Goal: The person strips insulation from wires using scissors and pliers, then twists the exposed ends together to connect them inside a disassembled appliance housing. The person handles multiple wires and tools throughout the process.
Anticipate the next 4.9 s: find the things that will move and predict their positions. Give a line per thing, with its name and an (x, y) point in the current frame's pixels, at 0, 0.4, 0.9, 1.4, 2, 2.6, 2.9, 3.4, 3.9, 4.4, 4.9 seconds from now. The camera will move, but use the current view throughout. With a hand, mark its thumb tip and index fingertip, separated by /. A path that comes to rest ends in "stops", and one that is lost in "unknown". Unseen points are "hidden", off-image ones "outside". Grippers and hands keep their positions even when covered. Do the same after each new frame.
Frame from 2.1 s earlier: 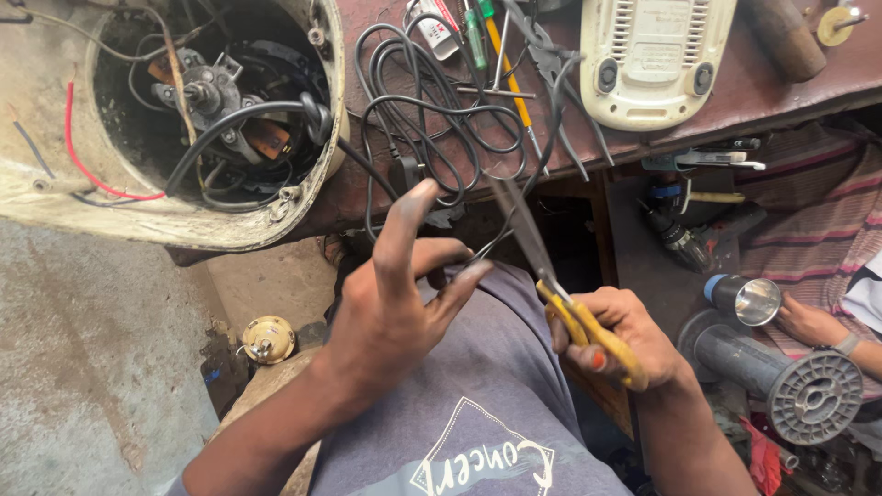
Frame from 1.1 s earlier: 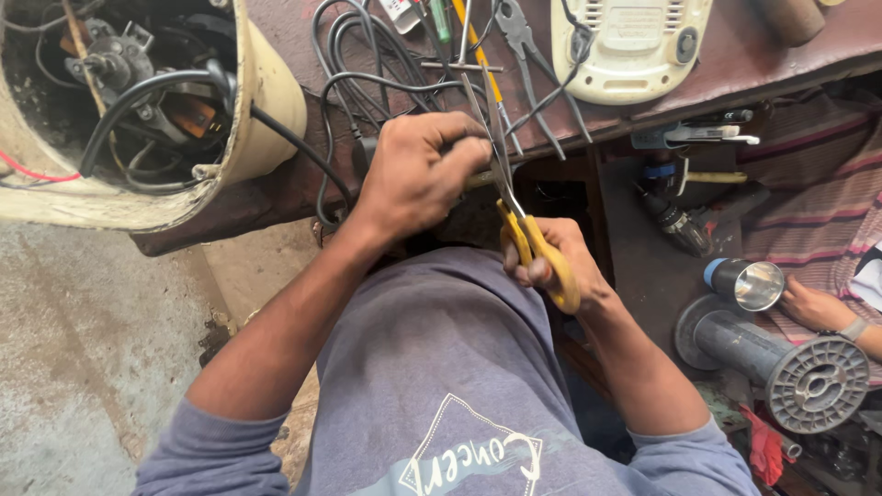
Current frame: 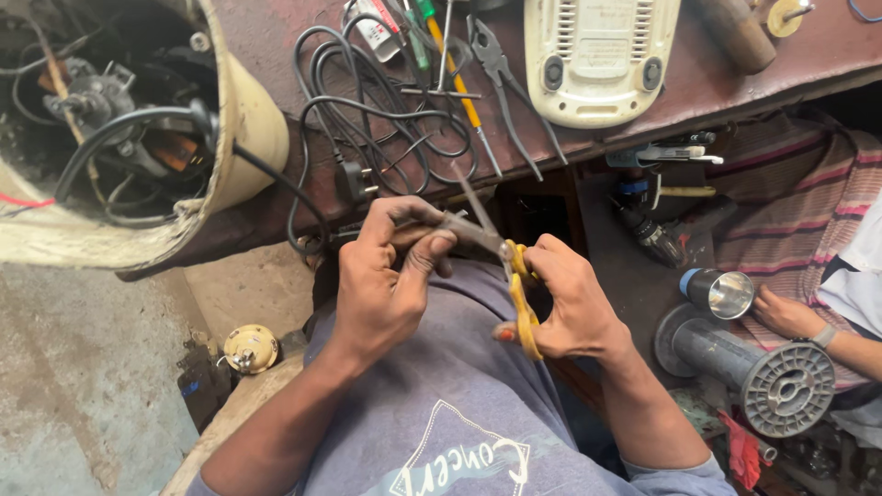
yellow-handled scissors: (507, 254) (472, 288) (411, 339) (381, 371) (365, 357) (365, 335) (361, 321) (386, 64) (338, 89) stops
thin black wire: (448, 220) (432, 276) (375, 328) (336, 363) (315, 355) (330, 344) (334, 320) (293, 309) (267, 332) (259, 333) (267, 332)
left hand: (447, 234)/(439, 211) (434, 287)/(433, 269) (369, 346)/(368, 324) (326, 387)/(325, 372) (282, 369)/(317, 370) (300, 348)/(338, 369) (310, 325)/(325, 360) (263, 322)/(290, 360) (255, 354)/(249, 326) (258, 358)/(244, 331) (260, 352)/(242, 337)
right hand: (492, 339)/(525, 275) (460, 367)/(497, 303) (411, 388)/(422, 337) (392, 357)/(413, 377) (348, 426)/(391, 321) (386, 341)/(407, 329) (362, 366)/(406, 296) (405, 121)/(420, 66) (284, 331)/(287, 311) (255, 340)/(272, 314) (283, 327)/(275, 313)

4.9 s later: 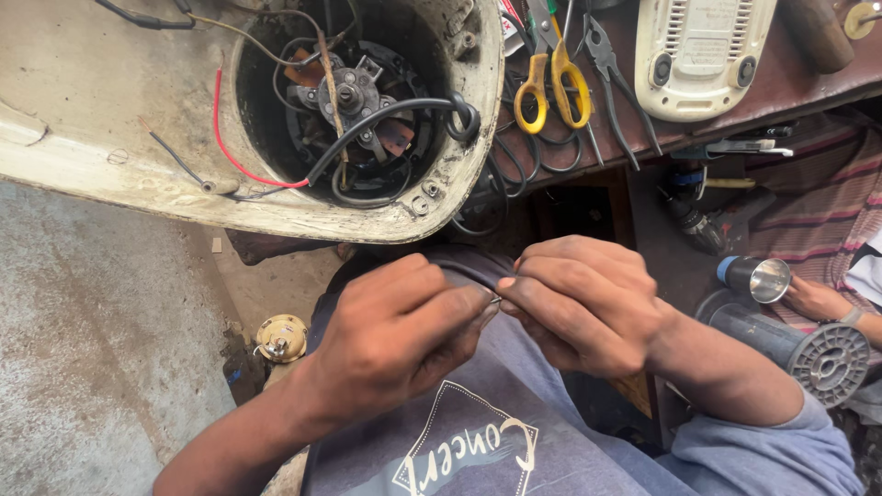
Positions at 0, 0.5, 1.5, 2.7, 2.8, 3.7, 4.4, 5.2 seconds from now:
yellow-handled scissors: (551, 50) (551, 50) (551, 50) (551, 50) (551, 50) (551, 50) (551, 50) (583, 76)
cream appliance housing with motor: (248, 103) (248, 103) (248, 103) (248, 103) (218, 81) (73, 13) (229, 68) (328, 144)
thin black wire: (496, 298) (441, 308) (423, 305) hidden hidden (325, 293) (154, 145) hidden
red wire: (226, 152) (226, 152) (226, 152) (209, 136) (214, 144) (313, 286) (218, 202) hidden
left hand: (481, 317)/(479, 301) (420, 319)/(425, 328) (372, 340)/(369, 312) (129, 307)/(140, 279) (141, 297)/(147, 273) (231, 292)/(215, 178) (185, 238)/(196, 206) (603, 149)/(612, 138)
right hand: (499, 295)/(516, 277) (510, 156)/(533, 122) (419, 289)/(423, 306) (213, 196)/(205, 159) (232, 221)/(184, 168) (233, 291)/(230, 249) (405, 281)/(426, 267) (606, 116)/(620, 115)

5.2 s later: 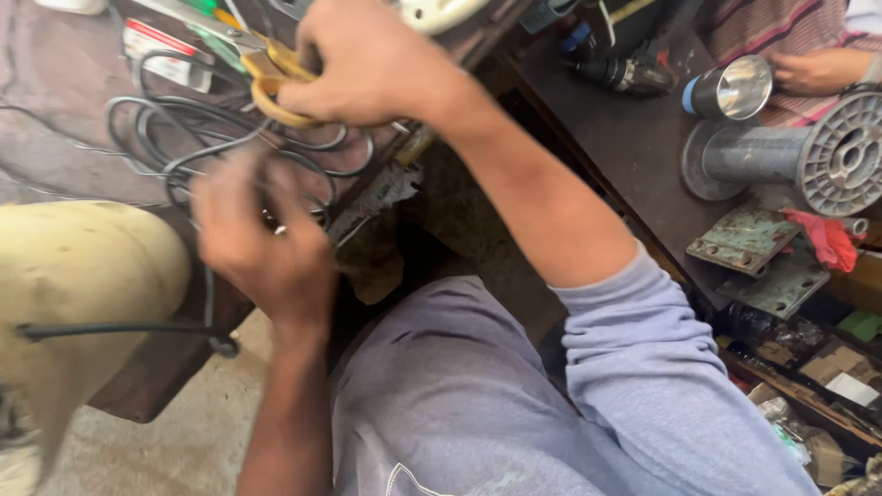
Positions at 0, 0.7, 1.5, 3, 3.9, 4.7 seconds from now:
yellow-handled scissors: (262, 58) (503, 245) (493, 292) (490, 236) (426, 220) (432, 220)
white insulation sleeve: hidden hidden hidden (420, 218) (387, 238) (391, 221)
left hand: (278, 166)/(272, 152) (487, 177)/(494, 157) (408, 13)/(394, 2) (453, 255)/(443, 240) (391, 246)/(395, 242) (390, 231)/(400, 230)
right hand: (297, 97)/(323, 74) (498, 271)/(496, 274) (500, 313)/(497, 312) (513, 242)/(511, 249) (447, 226)/(452, 226) (450, 223)/(463, 225)

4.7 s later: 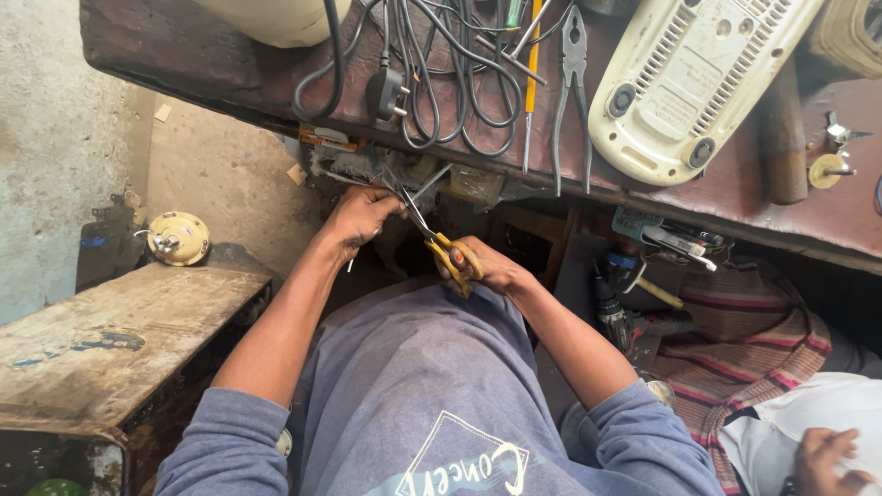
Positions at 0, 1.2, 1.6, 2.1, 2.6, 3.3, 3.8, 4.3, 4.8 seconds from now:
yellow-handled scissors: (434, 241) (469, 254) (436, 223) (448, 213) (480, 229) (514, 209) (501, 163) (497, 138) (523, 108)
white insulation sleeve: (411, 200) (454, 199) (438, 159) (466, 151) (509, 168) (529, 143) (497, 137) (465, 131) (464, 121)
left hand: (400, 202)/(405, 213) (428, 221)/(434, 205) (402, 163)/(410, 163) (431, 150)/(434, 159) (470, 173)/(466, 179) (504, 143)/(538, 128) (499, 110)/(510, 114) (501, 94)/(508, 108) (517, 78)/(527, 95)
right hand: (439, 260)/(441, 275) (458, 345)/(491, 293) (417, 325)/(445, 273) (403, 315)/(450, 258) (479, 339)/(475, 283) (533, 320)/(505, 270) (519, 281)/(466, 214) (509, 211)/(455, 211) (537, 199)/(473, 186)

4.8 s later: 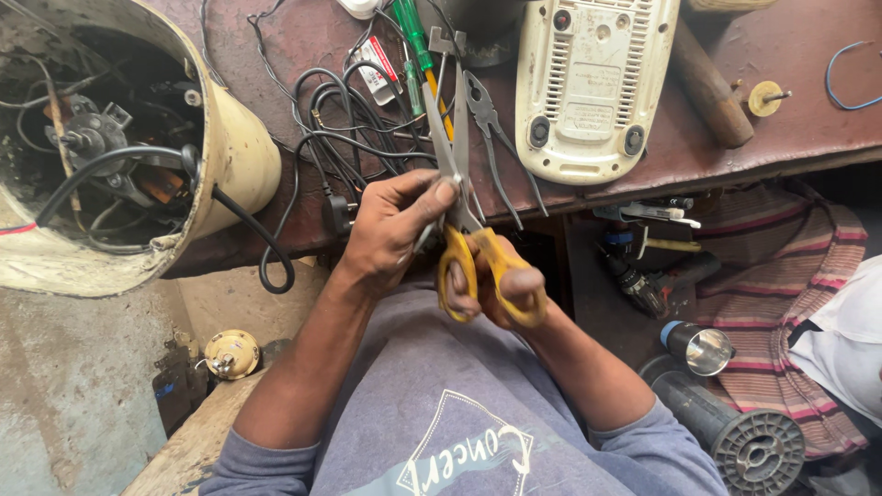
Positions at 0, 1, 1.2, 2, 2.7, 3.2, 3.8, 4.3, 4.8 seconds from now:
yellow-handled scissors: (463, 214) (463, 110) (434, 103) stops
cream appliance housing with motor: (103, 152) (103, 152) (103, 152) (103, 152) (103, 152) outside outside outside outside
white insulation sleeve: (425, 236) (409, 131) (425, 139) (431, 182) (221, 350) (38, 248) (43, 179) (52, 188) (65, 199)
left hand: (448, 188)/(464, 190) (400, 98)/(413, 101) (419, 112)/(427, 107) (421, 186)/(418, 167) (27, 318)/outside outside outside outside outside
right hand: (507, 281)/(456, 280) (460, 170)/(490, 140) (430, 146)/(444, 115) (437, 193)/(430, 178) (203, 333)/(209, 311) (38, 264)/(41, 240) (40, 230)/(51, 179) (46, 224)/(61, 183) (55, 230)/(81, 199)

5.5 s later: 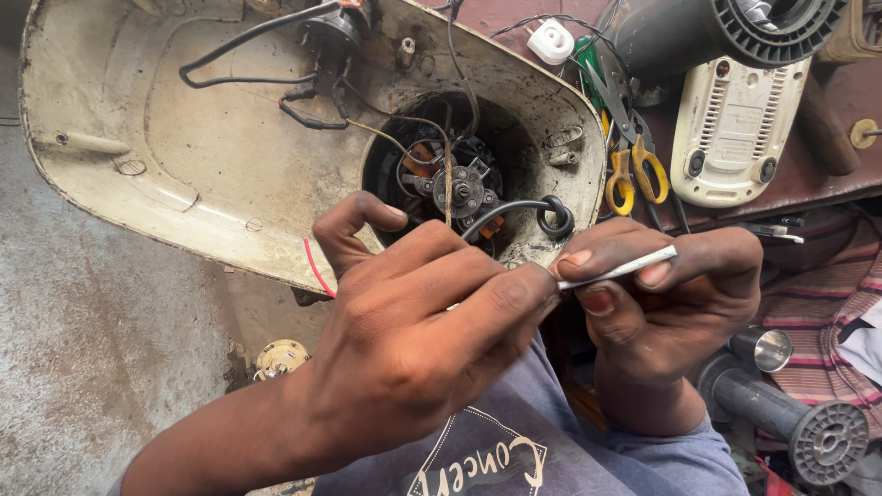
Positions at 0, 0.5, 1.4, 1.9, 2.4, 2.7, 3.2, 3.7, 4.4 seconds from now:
cream appliance housing with motor: (314, 141) (315, 143) (318, 131) (321, 129) (314, 134) (311, 129) (315, 146) (325, 162) (294, 133)
thin black wire: (557, 287) (524, 278) hidden hidden hidden hidden hidden hidden hidden
white insulation sleeve: (617, 269) (587, 267) (529, 271) (519, 272) hidden hidden hidden hidden hidden
left hand: (535, 313)/(541, 284) (487, 293)/(506, 254) (479, 288)/(484, 197) (529, 324)/(527, 248) (485, 300)/(481, 278) (461, 306)/(457, 287) (498, 319)/(504, 289) (488, 334)/(487, 301) (381, 286)/(372, 249)
right hand: (607, 290)/(663, 260) (573, 276)/(638, 257) (522, 307)/(603, 197) (570, 247)/(588, 238) (502, 288)/(512, 277) (595, 267)/(596, 249) (526, 334)/(571, 271) (518, 338)/(542, 288) (400, 143)/(421, 81)

